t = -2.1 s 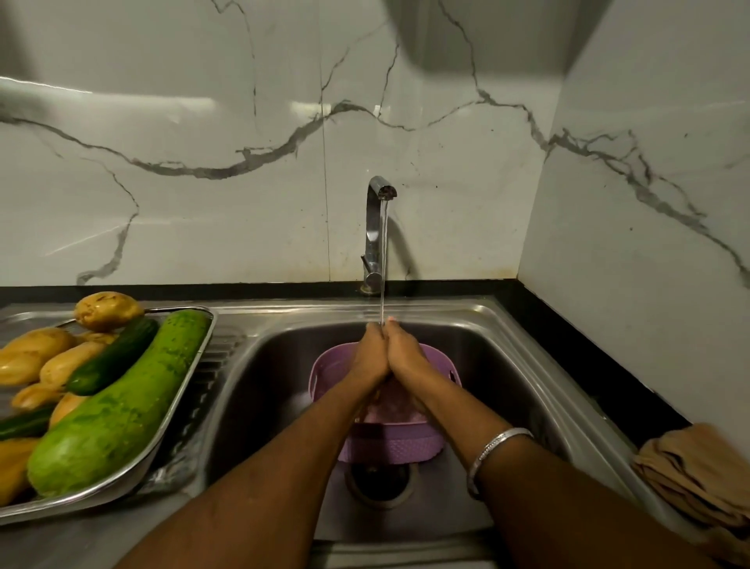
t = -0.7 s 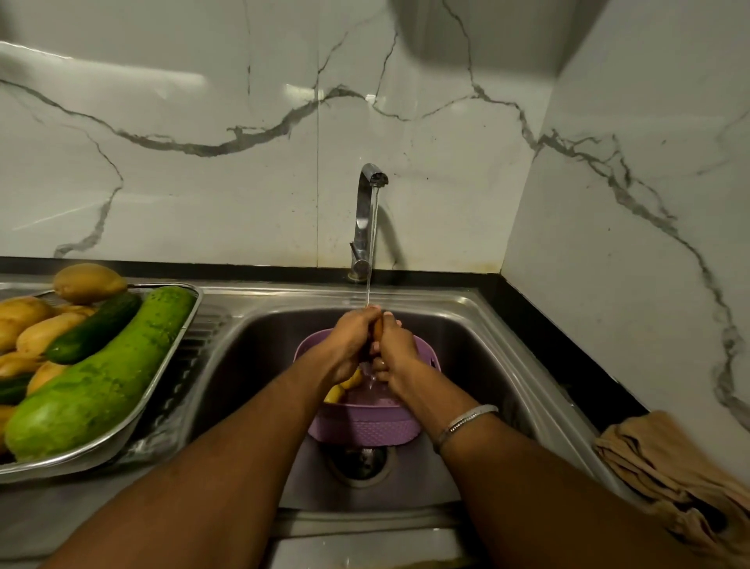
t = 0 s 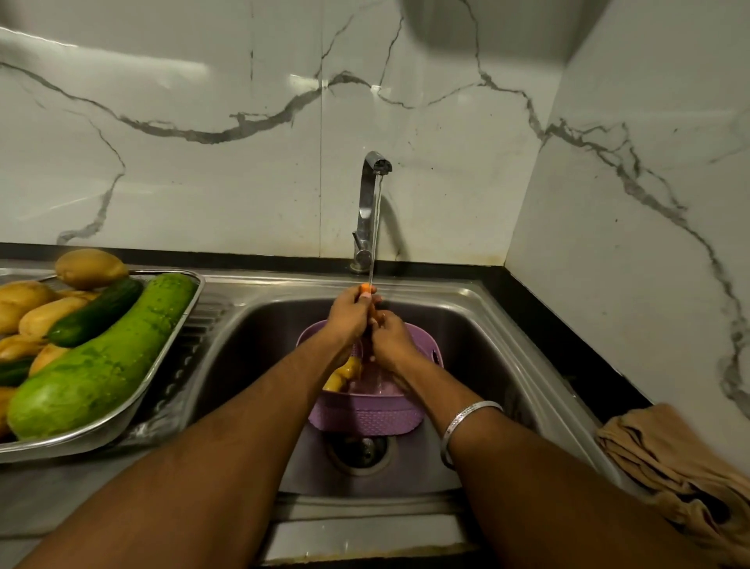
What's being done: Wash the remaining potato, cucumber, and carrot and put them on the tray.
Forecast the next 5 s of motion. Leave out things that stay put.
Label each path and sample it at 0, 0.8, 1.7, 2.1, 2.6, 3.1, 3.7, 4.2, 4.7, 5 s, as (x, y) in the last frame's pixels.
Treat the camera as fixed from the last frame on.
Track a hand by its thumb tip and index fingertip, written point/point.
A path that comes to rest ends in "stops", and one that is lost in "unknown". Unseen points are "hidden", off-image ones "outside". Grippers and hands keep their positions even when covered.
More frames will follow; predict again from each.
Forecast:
small orange carrot: (367, 300) (356, 299) (368, 330) (378, 316) (375, 304) (372, 293) (369, 306) (394, 276) (395, 346) (360, 312)
left hand: (365, 294)/(375, 291) (353, 293)/(359, 291) (365, 300)/(376, 320) (371, 289)/(383, 310) (365, 277)/(375, 274) (362, 270)/(385, 279) (358, 281)/(353, 309) (369, 260)/(371, 295) (393, 352)/(397, 336) (364, 316)/(354, 313)
right hand: (373, 320)/(362, 319) (370, 305)/(362, 308) (373, 308)/(364, 314) (384, 293)/(368, 312) (375, 291)/(358, 306) (387, 286)/(379, 283) (382, 303)/(381, 301) (429, 255)/(416, 273) (399, 333)/(407, 338) (380, 297)/(375, 329)

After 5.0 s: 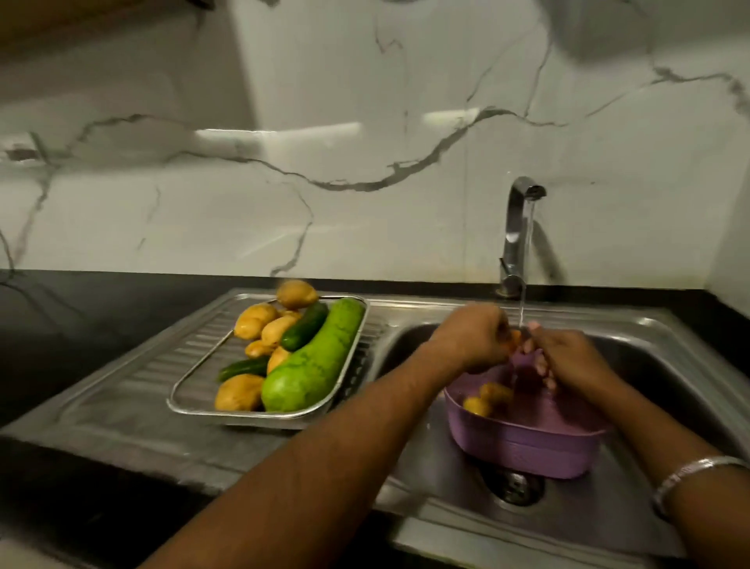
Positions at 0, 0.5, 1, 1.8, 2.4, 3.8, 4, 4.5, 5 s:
small orange carrot: (512, 338) (285, 304) (299, 308) stops
larger yellow potato: (476, 407) (476, 407) (476, 407) (509, 365) (517, 340) (524, 344) stops
left hand: (517, 342)/(505, 339) (301, 288)/(288, 282) (461, 312)/(453, 306) (516, 394)/(509, 358) (531, 359)/(526, 335) (537, 354)/(535, 315) (546, 350)/(529, 318) (491, 304)/(530, 334) (503, 312)/(534, 338)
right hand: (533, 324)/(528, 357) (525, 375)/(531, 391) (524, 378)/(531, 394) (524, 343)/(518, 359) (523, 334)/(519, 333) (527, 333)/(525, 330) (527, 326)/(524, 332) (514, 330)/(520, 323) (517, 332)/(525, 321)

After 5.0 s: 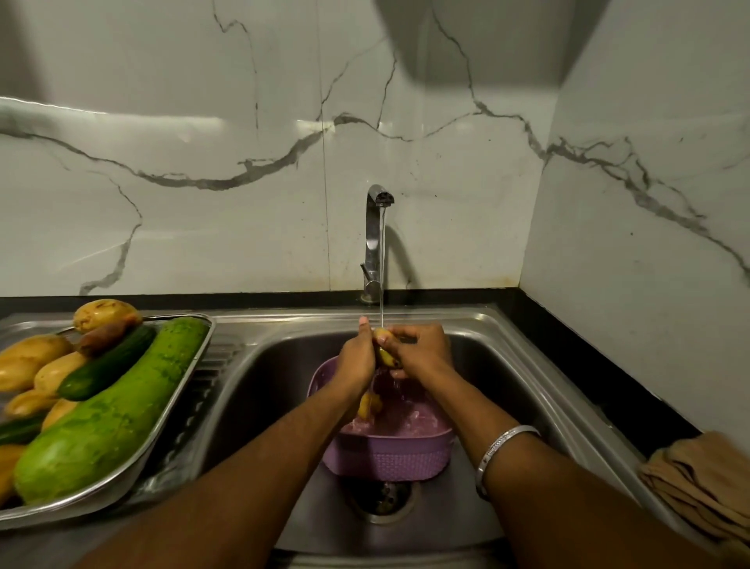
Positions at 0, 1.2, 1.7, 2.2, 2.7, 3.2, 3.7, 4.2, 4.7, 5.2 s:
larger yellow potato: (384, 347) (386, 350) (366, 345) (369, 338) (383, 342) (386, 341) (388, 340) (383, 338) (392, 336) (371, 330)
left hand: (364, 319)/(394, 342) (395, 355)/(393, 343) (373, 347)/(382, 351) (374, 343)/(378, 338) (385, 336)/(389, 341) (380, 343)/(379, 352) (395, 341)/(394, 332) (371, 319)/(395, 340) (400, 336)/(393, 314) (356, 318)/(374, 327)
right hand: (378, 337)/(386, 326) (397, 348)/(392, 357) (372, 319)/(367, 337) (385, 322)/(373, 338) (394, 331)/(385, 343) (390, 323)/(383, 348) (400, 334)/(386, 357) (394, 321)/(389, 342) (394, 327)/(374, 348) (370, 325)/(365, 326)

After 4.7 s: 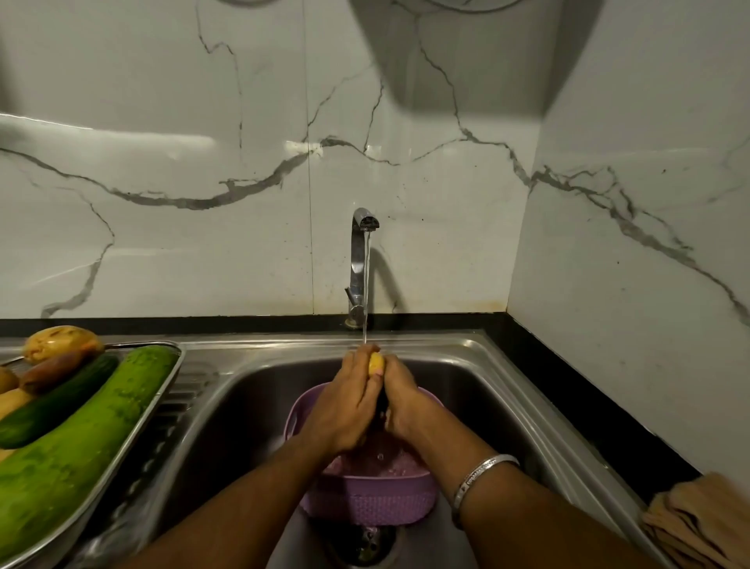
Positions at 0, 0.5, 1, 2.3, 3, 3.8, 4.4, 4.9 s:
larger yellow potato: (376, 365) (355, 358) (368, 352) (375, 398) outside outside stops
small yellow potato: (350, 437) (350, 437) (350, 437) (350, 437) (350, 437) (350, 437) (356, 434) (368, 449)
left hand: (384, 367)/(378, 342) (339, 345)/(358, 355) (370, 356)/(369, 335) (384, 425)/(379, 390) outside (316, 377)/(323, 353) (356, 468)/(350, 441) (359, 456)/(358, 442)
right hand: (379, 355)/(358, 377) (353, 354)/(348, 354) (385, 344)/(359, 371) (388, 362)/(388, 405) (377, 410)/(387, 429) (378, 419)/(384, 434) (370, 418)/(375, 431) (373, 466)/(369, 459)

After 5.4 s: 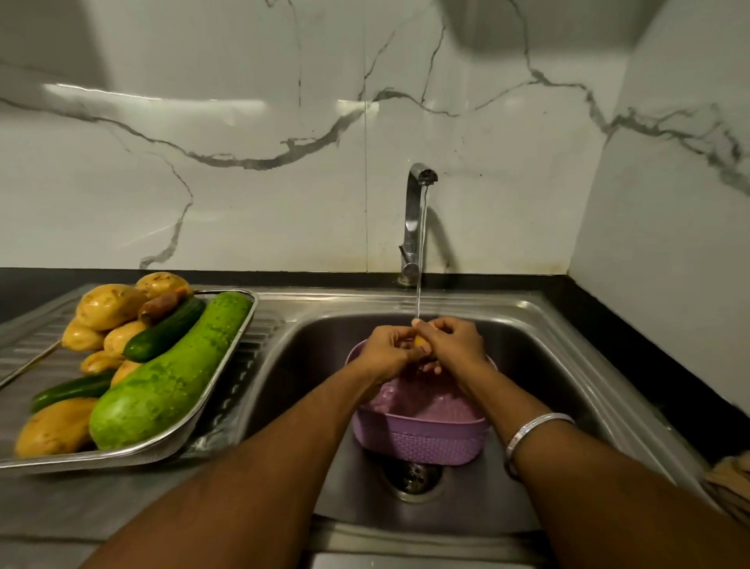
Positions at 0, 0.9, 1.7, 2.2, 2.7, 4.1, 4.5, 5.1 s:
small yellow potato: (422, 344) (426, 336) (420, 322) (431, 326) (429, 330) (414, 343) (417, 330) (420, 325)
left hand: (425, 353)/(431, 338) (424, 346)/(428, 325) (409, 309)/(422, 313) (422, 320)/(424, 324) (421, 330)/(425, 328) (404, 342)/(420, 344) (408, 337)/(419, 326) (404, 316)/(423, 349)
right hand: (416, 322)/(420, 331) (421, 315)/(423, 318) (420, 306)/(422, 307) (432, 312)/(429, 315) (433, 311)/(431, 316) (404, 346)/(412, 321) (416, 324)/(415, 315) (412, 315)/(415, 326)

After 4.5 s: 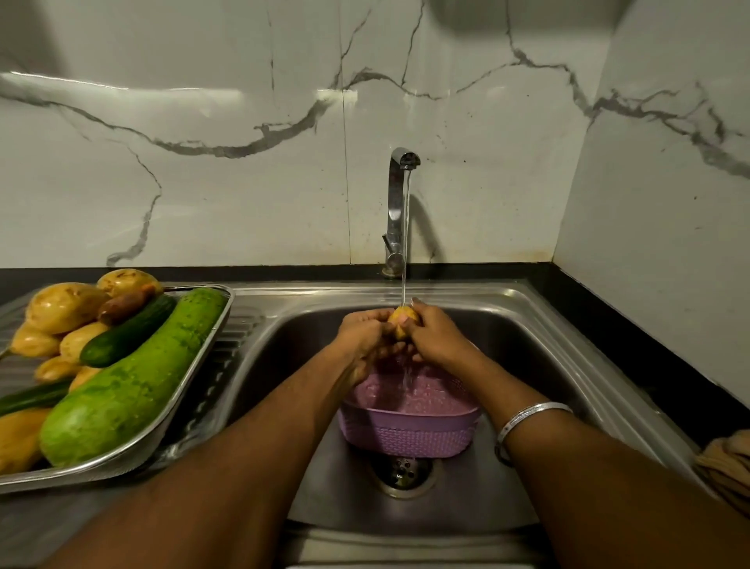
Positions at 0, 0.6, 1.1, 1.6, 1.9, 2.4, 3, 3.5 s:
small yellow potato: (403, 321) (406, 317) (408, 312) (416, 314) (421, 316) (414, 320) (407, 326) (414, 333)
left hand: (394, 329)/(405, 317) (389, 307)/(410, 341) (402, 293)/(395, 310) (377, 309)/(395, 343) (418, 304)/(411, 317) (400, 300)/(408, 308) (403, 307)/(408, 312) (405, 305)/(422, 314)
right hand: (402, 316)/(400, 306) (398, 306)/(401, 318) (406, 303)/(409, 325) (392, 306)/(392, 320) (423, 305)/(409, 332) (406, 301)/(393, 308) (404, 310)/(388, 323) (423, 309)/(405, 323)

